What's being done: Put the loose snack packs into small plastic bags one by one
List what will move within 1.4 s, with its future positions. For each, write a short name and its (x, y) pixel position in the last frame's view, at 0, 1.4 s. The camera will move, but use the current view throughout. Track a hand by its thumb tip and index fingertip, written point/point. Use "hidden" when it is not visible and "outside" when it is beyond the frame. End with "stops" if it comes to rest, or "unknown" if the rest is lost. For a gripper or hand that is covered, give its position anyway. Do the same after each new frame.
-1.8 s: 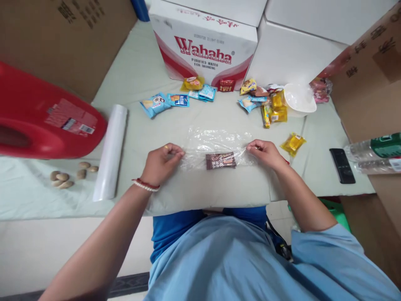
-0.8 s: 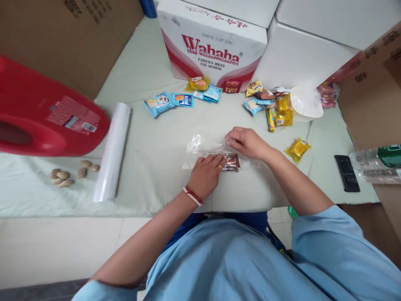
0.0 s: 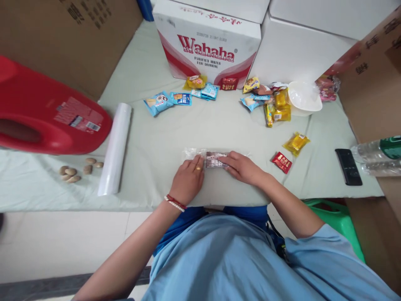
dark brown snack pack: (217, 160) (225, 164)
clear plastic wrap: (210, 158) (225, 164)
left hand: (205, 170)/(206, 157) (224, 165)/(227, 162)
right hand: (225, 169)/(216, 161) (245, 158)/(235, 152)

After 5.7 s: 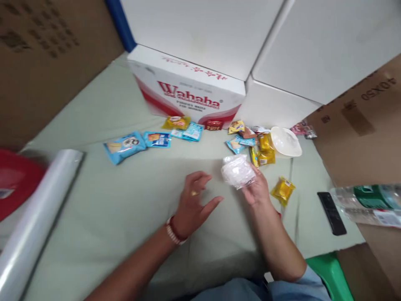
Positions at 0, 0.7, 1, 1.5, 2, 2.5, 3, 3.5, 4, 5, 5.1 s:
clear plastic wrap: (237, 171) (200, 176) (202, 177) (208, 178) (211, 192) (214, 181) (223, 186) (227, 179) (202, 181) (194, 182) (190, 182)
bunch of clear plastic wraps: (239, 171) (297, 139) (286, 139) stops
left hand: (218, 196)/(211, 180) (193, 171)/(195, 175) (195, 173)/(194, 176) (206, 178)/(200, 182) (193, 172)/(201, 175) (206, 182)/(205, 182) (232, 224)/(227, 206) (217, 192)/(217, 194) (185, 168)/(179, 170) (183, 172)/(182, 173) (182, 172)/(181, 173)
right hand: (243, 164)/(242, 164) (295, 145)/(296, 141) (288, 140)/(289, 135) (211, 182)/(211, 180) (225, 177)/(227, 181) (230, 173)/(231, 175) (238, 170)/(240, 173) (241, 169)/(242, 170) (232, 192)/(233, 192) (206, 173)/(206, 161) (196, 172)/(193, 167)

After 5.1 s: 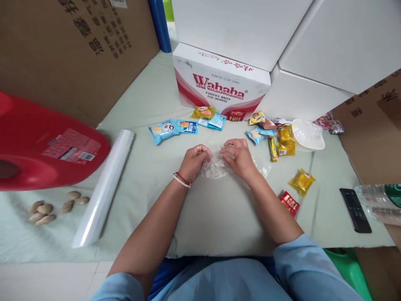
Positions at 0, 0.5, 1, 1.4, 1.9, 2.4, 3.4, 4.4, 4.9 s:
clear plastic wrap: (217, 163) (226, 162) (236, 180) (239, 175) (245, 189) (228, 184) (225, 197) stops
light brown biscuit pack: (267, 125) (267, 125) (267, 125) (267, 125) (267, 125) (267, 125) (267, 125) (280, 120) (212, 209)
left hand: (211, 152)/(210, 155) (207, 146)/(203, 152) (206, 148)/(204, 150) (210, 152)/(205, 152) (218, 160)/(219, 160) (203, 184)/(212, 177) (233, 188)/(234, 185) (218, 175)/(216, 160) (215, 171)/(217, 161)
right hand: (222, 155)/(219, 151) (235, 179)/(230, 177) (248, 221)/(240, 219) (221, 208)/(219, 208) (201, 206)/(198, 204) (242, 203)/(244, 186) unknown

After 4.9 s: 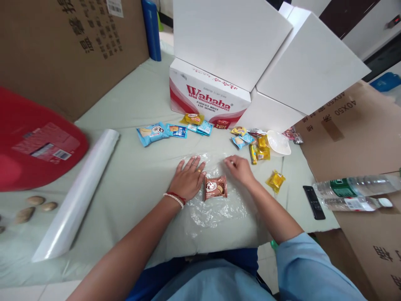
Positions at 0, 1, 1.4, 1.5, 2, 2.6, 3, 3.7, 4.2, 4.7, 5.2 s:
clear plastic wrap: (218, 196) (218, 196) (218, 196) (218, 196) (218, 196) (218, 196) (218, 196) (218, 196) (218, 196) (218, 196) (221, 178)
yellow cartoon snack pack: (239, 130) (211, 184) (217, 183) (224, 177) (241, 161) (256, 147) stops
red snack pack: (222, 125) (222, 125) (222, 125) (222, 125) (222, 125) (222, 128) (224, 170) (214, 185) stops
left hand: (203, 172)/(205, 163) (203, 173)/(205, 165) (203, 173)/(205, 165) (205, 175)/(205, 165) (207, 177)/(205, 165) (206, 177)/(205, 166) (206, 176)/(206, 166) (206, 177)/(209, 167) (201, 173)/(204, 163) (183, 232)/(188, 224) (182, 181)/(182, 181)
right hand: (226, 159)/(224, 158) (217, 194)/(211, 179) (217, 188)/(214, 176) (225, 180)/(224, 169) (249, 144)/(248, 134) (222, 129)/(222, 127) (223, 164)/(219, 163) (217, 193)/(212, 177) (216, 191)/(208, 175) (244, 219)/(239, 211) (243, 180)/(241, 182)

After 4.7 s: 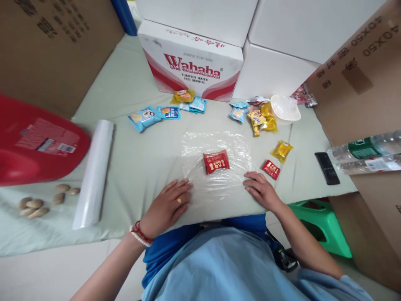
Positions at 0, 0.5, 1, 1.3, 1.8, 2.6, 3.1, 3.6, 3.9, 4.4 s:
clear plastic wrap: (216, 167) (215, 153) (218, 152) (219, 153) (222, 154) (214, 164) (217, 162) (214, 164) (214, 163) (212, 160)
light brown biscuit pack: (214, 154) hidden hidden hidden hidden hidden hidden (211, 167) (212, 165) (211, 160)
red snack pack: (216, 162) (216, 162) (219, 161) (224, 162) (227, 162) (218, 163) (217, 161) (216, 164) (216, 163) (214, 161)
left hand: (189, 204)/(193, 198) (180, 161)/(181, 161) (213, 167)/(217, 156) (217, 160)/(220, 159) (218, 159)/(219, 163) (195, 160)/(197, 156) (200, 168)/(204, 168) (199, 181)/(205, 183) (202, 185)/(207, 175) (203, 169)/(209, 159)
right hand: (247, 191)/(241, 184) (243, 154)/(241, 156) (239, 155)/(238, 158) (241, 158)/(241, 161) (223, 140)/(223, 137) (226, 172)/(213, 167) (225, 170)/(217, 156) (224, 170)/(213, 158) (221, 175)/(214, 156) (220, 167)/(214, 154)

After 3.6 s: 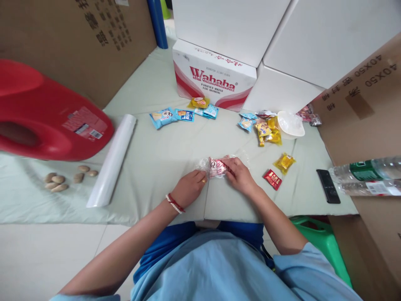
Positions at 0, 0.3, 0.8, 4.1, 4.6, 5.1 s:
clear plastic wrap: (219, 166) (219, 165) (217, 163) hidden (310, 119) (308, 117)
red snack pack: (220, 167) (219, 167) (217, 164) hidden (310, 119) (308, 117)
left hand: (203, 180)/(208, 183) (205, 184)/(211, 175) (208, 170)/(214, 161) unknown

